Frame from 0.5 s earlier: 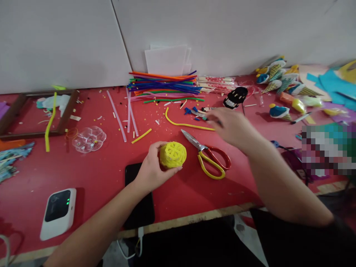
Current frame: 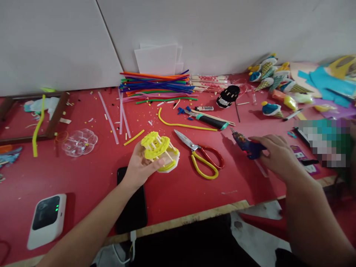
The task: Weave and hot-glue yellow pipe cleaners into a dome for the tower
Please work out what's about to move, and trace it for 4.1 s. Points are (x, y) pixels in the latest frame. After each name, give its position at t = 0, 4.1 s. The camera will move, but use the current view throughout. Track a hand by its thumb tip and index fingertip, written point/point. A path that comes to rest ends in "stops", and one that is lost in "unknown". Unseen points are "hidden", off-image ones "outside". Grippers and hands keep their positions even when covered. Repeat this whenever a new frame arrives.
yellow pipe cleaner tower: (160, 151) (169, 159)
blue hot glue gun: (249, 146) (218, 165)
left hand: (163, 159)/(153, 142) (174, 172)/(164, 147)
right hand: (258, 148)/(247, 140) (211, 165)/(207, 161)

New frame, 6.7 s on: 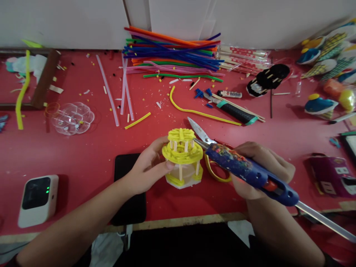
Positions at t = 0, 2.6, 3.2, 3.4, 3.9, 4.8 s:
yellow pipe cleaner tower: (182, 157) (183, 157) (180, 153) (178, 147) stops
blue hot glue gun: (249, 171) (250, 172) (244, 153) (238, 154) (276, 156) (276, 156)
long yellow pipe cleaner: (199, 113) (199, 113) (199, 113) (199, 113) (199, 113) (287, 120)
left hand: (177, 165)/(180, 142) (176, 164)/(177, 140) (175, 164)/(171, 137) (175, 165)/(167, 135) (173, 165)/(169, 130) (145, 142)/(144, 123)
right hand: (235, 169)/(233, 164) (231, 174)/(225, 162) (233, 159)/(232, 148) (241, 160)/(233, 146) (300, 140)/(279, 139) (196, 84)/(189, 81)

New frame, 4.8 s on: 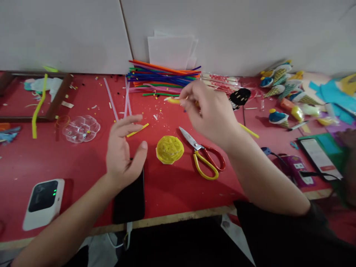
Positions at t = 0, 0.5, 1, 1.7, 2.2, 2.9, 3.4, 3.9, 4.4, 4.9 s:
yellow pipe cleaner tower: (170, 149) (170, 149) (170, 149) (170, 149) (172, 149) (180, 166) (179, 163) (180, 166) stops
long yellow pipe cleaner: (240, 125) (195, 153) (188, 188) (185, 172) (184, 167) (188, 164) (191, 163) (192, 170) stops
left hand: (148, 144)/(149, 129) (159, 157)/(163, 154) (176, 182)/(181, 183) (172, 172)/(168, 163) (184, 164)/(170, 137) (191, 178)/(186, 155) (188, 179)/(184, 155) (188, 183)/(187, 153) (183, 179)/(183, 152) (177, 177)/(185, 154)
right hand: (183, 103)/(179, 101) (213, 155)/(205, 159) (199, 187)/(191, 188) (191, 167)/(188, 169) (187, 166)/(186, 170) (189, 167)/(192, 170) (191, 166)/(196, 170) (197, 176)/(197, 175) (195, 173)/(196, 174) (194, 173)/(195, 169)

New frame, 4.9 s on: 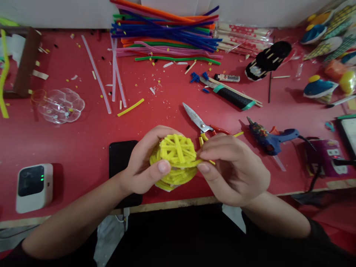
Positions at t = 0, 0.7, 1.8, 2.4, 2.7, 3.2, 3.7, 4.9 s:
yellow pipe cleaner tower: (175, 161) (177, 169) (176, 169) (180, 173) (176, 162) (169, 160) (176, 142) (176, 139)
long yellow pipe cleaner: (195, 163) (198, 165) (199, 161) (201, 164) (194, 161) (237, 143) (242, 142) (239, 141)
left hand: (171, 172)/(184, 139) (172, 181)/(186, 147) (170, 160)/(186, 147) (174, 175)/(195, 152) (170, 175)/(189, 144) (168, 165)/(177, 146) (171, 138)/(172, 133) (181, 152)/(171, 125)
right hand: (196, 165)/(198, 161) (199, 166)/(198, 161) (198, 164)/(202, 162) (199, 165)/(196, 159) (193, 162)/(193, 162) (187, 163)/(183, 163) (189, 150)/(188, 150) (191, 146)/(184, 143)

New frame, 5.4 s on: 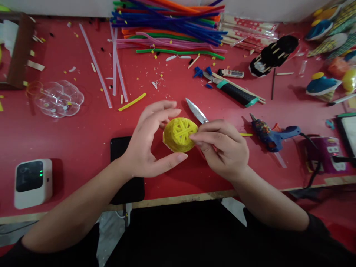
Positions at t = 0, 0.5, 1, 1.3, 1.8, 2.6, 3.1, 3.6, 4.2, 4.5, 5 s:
yellow pipe cleaner tower: (180, 135) (179, 137) (181, 142) (180, 141) (181, 140) (180, 142) (179, 144) (180, 139) (181, 138) (181, 136) (180, 134)
long yellow pipe cleaner: (245, 135) (246, 135) (245, 135) (244, 135) (243, 135) (245, 137) (245, 137) (247, 138) (244, 135) (244, 133) (199, 141)
left hand: (186, 159)/(182, 116) (187, 163)/(185, 118) (178, 149)/(180, 148) (180, 157)/(181, 149) (181, 156)/(183, 153) (173, 142)/(179, 142) (175, 147)/(179, 137) (174, 133)/(169, 133) (169, 139)/(171, 138) (169, 139)/(171, 135) (169, 138)/(172, 131)
right hand: (198, 140)/(188, 139) (199, 140)/(187, 141) (199, 139)/(189, 140) (199, 140)/(188, 141) (197, 141)/(188, 142) (198, 139)/(191, 142) (196, 141)/(189, 145) (198, 139)/(191, 141) (197, 139)/(190, 141) (195, 142)/(189, 141) (190, 145)/(189, 139)

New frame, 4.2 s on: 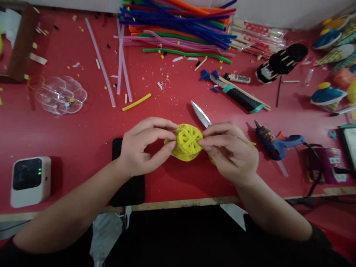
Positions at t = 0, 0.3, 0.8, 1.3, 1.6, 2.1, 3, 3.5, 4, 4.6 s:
long yellow pipe cleaner: (253, 144) (253, 142) (205, 147) stops
left hand: (174, 143)/(177, 142) (174, 142)/(177, 139) (174, 141)/(178, 135) (172, 137)/(177, 134) (173, 136)/(176, 134) (172, 137)/(177, 137) (174, 135)/(174, 134) (173, 134)/(175, 132) (174, 135)/(174, 134) (185, 159)/(190, 117)
right hand: (203, 144)/(196, 146) (200, 147)/(195, 146) (196, 149)/(195, 144) (196, 147)/(193, 144) (196, 146)/(193, 145) (195, 146)/(192, 144) (196, 146)/(192, 144) (197, 145)/(193, 144) (197, 146)/(191, 144) (195, 148)/(192, 143)

